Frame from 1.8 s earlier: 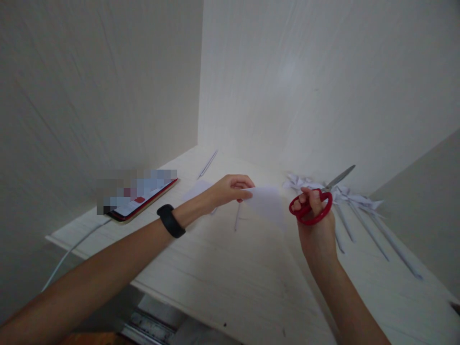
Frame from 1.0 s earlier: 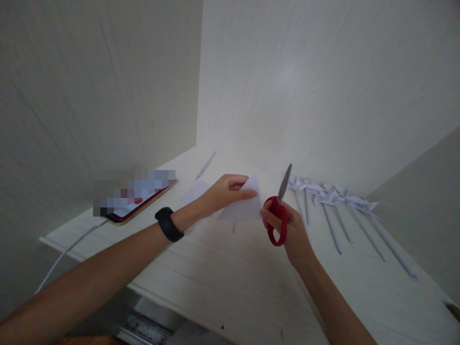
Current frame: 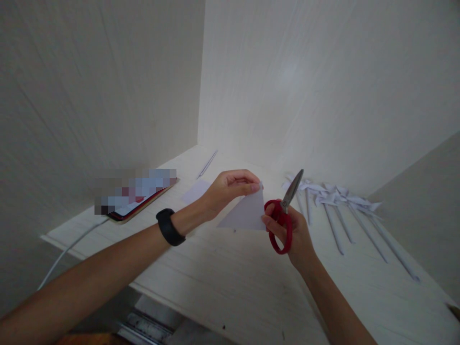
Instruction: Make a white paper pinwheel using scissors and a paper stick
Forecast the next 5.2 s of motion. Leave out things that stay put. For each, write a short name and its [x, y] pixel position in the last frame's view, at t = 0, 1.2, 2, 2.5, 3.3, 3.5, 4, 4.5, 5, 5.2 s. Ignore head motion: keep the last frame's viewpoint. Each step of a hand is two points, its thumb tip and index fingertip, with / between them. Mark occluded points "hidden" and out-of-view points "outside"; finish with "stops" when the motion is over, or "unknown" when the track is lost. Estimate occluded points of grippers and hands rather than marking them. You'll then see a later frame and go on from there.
red-handled scissors: [283, 210] [276, 204] [274, 209] [284, 208] [274, 212] [272, 212] stops
folded white paper square: [247, 211] [243, 212] [246, 205] [252, 196] [254, 194] [253, 194] [251, 200] [249, 203] stops
left hand: [261, 187]/[259, 188] [251, 183]/[253, 176] [248, 186]/[251, 167] [266, 202]/[262, 192] [265, 201]/[264, 191] [264, 194]/[263, 191] [265, 195]/[261, 196] [263, 193]/[258, 198] stops
right hand: [258, 217]/[267, 220] [258, 212]/[258, 212] [259, 212]/[260, 215] [263, 208]/[268, 211] [268, 206]/[260, 222] [265, 208]/[258, 223] [262, 208]/[260, 225] [266, 207]/[263, 233] stops

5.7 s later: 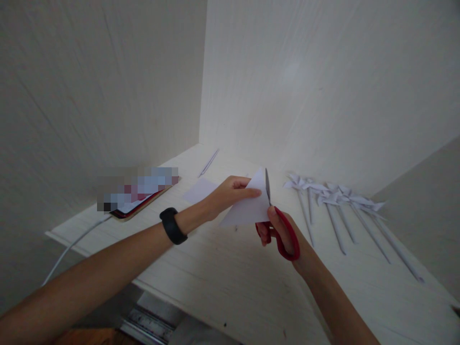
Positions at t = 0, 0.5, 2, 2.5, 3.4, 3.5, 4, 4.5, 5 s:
red-handled scissors: [273, 212] [273, 212] [270, 214] [270, 215] [280, 206] [281, 204] [285, 202] [305, 197] [303, 201]
folded white paper square: [252, 204] [251, 204] [249, 208] [248, 208] [249, 213] [250, 221] [246, 235] [265, 221] [272, 218]
left hand: [267, 193]/[261, 199] [267, 193]/[261, 198] [259, 187]/[254, 192] [260, 187]/[253, 192] [264, 194]/[258, 197] [268, 204]/[261, 206] [268, 223]/[258, 224] [270, 228]/[264, 228] [270, 213]/[251, 225]
right hand: [267, 206]/[264, 232] [267, 206]/[265, 235] [266, 206]/[265, 239] [264, 206]/[264, 238] [272, 199]/[270, 224] [271, 200]/[270, 218] [266, 205]/[268, 210] [284, 199]/[289, 207] [288, 198]/[293, 208]

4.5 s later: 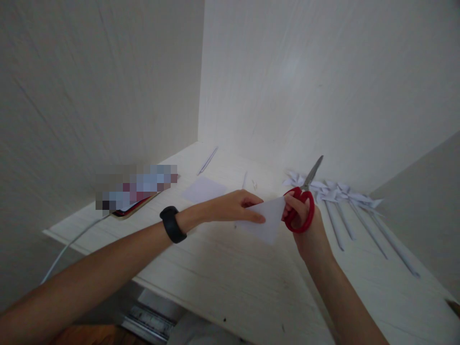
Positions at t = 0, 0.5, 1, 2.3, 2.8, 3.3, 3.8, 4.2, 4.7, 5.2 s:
folded white paper square: [264, 218] [271, 215] [267, 190] [259, 202] [254, 203] [254, 214] [256, 222] [256, 222] [253, 223] [260, 229]
left hand: [269, 225]/[264, 225] [270, 209]/[251, 222] [259, 193]/[244, 203] [249, 215]/[247, 203] [246, 217]/[240, 201] [244, 222]/[244, 212] [246, 227]/[248, 217] [245, 225]/[246, 215] [244, 224]/[246, 215] [249, 239]/[253, 200]
right hand: [284, 196]/[289, 204] [288, 195]/[292, 204] [273, 197]/[276, 205] [285, 219]/[283, 221] [280, 228]/[282, 214] [272, 227]/[271, 223] [276, 231]/[277, 206] [274, 233]/[273, 209] [270, 234]/[266, 214] [277, 225]/[273, 224]

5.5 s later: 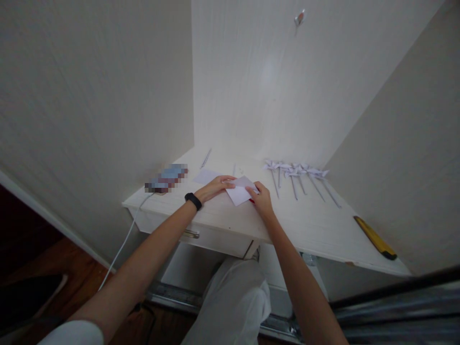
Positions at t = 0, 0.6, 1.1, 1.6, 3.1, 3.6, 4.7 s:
right hand: [248, 187]/[250, 191] [247, 187]/[247, 191] [243, 190]/[242, 189] [240, 193]/[239, 187] [247, 187]/[246, 182] [244, 189]/[241, 181] [244, 187]/[241, 181]

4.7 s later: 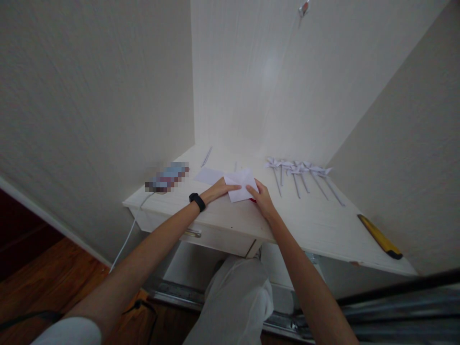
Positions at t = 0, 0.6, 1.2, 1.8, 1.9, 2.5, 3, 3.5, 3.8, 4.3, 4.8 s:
folded white paper square: [241, 185] [237, 188] [238, 184] [241, 182] [242, 180] [246, 183] [249, 185] [248, 183] [247, 185] [248, 188] [247, 194]
left hand: [242, 187]/[245, 178] [240, 183]/[242, 183] [239, 179]/[242, 177] [241, 183]/[238, 186] [241, 184]/[238, 186] [242, 188]/[238, 188] [241, 185]/[239, 187] [240, 185]/[238, 185] [239, 183]/[237, 184] [240, 185]/[238, 186] [240, 191]/[238, 191]
right hand: [246, 186]/[243, 180] [245, 188]/[240, 181] [249, 191]/[238, 180] [248, 185]/[247, 188] [250, 184]/[249, 188] [248, 185]/[250, 190] [252, 183]/[255, 190] [251, 183]/[252, 186] stops

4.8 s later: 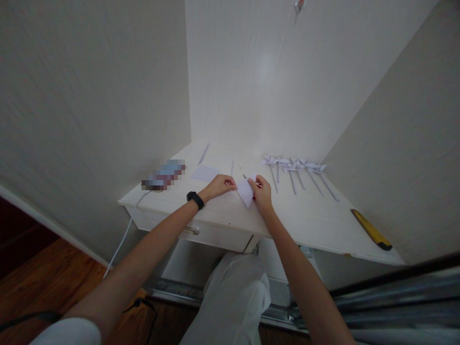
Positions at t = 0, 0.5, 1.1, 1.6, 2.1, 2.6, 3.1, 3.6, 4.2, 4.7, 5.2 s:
folded white paper square: [244, 191] [245, 191] [246, 190] [244, 190] [243, 191] [243, 187] [243, 189] [242, 183] [241, 176] stops

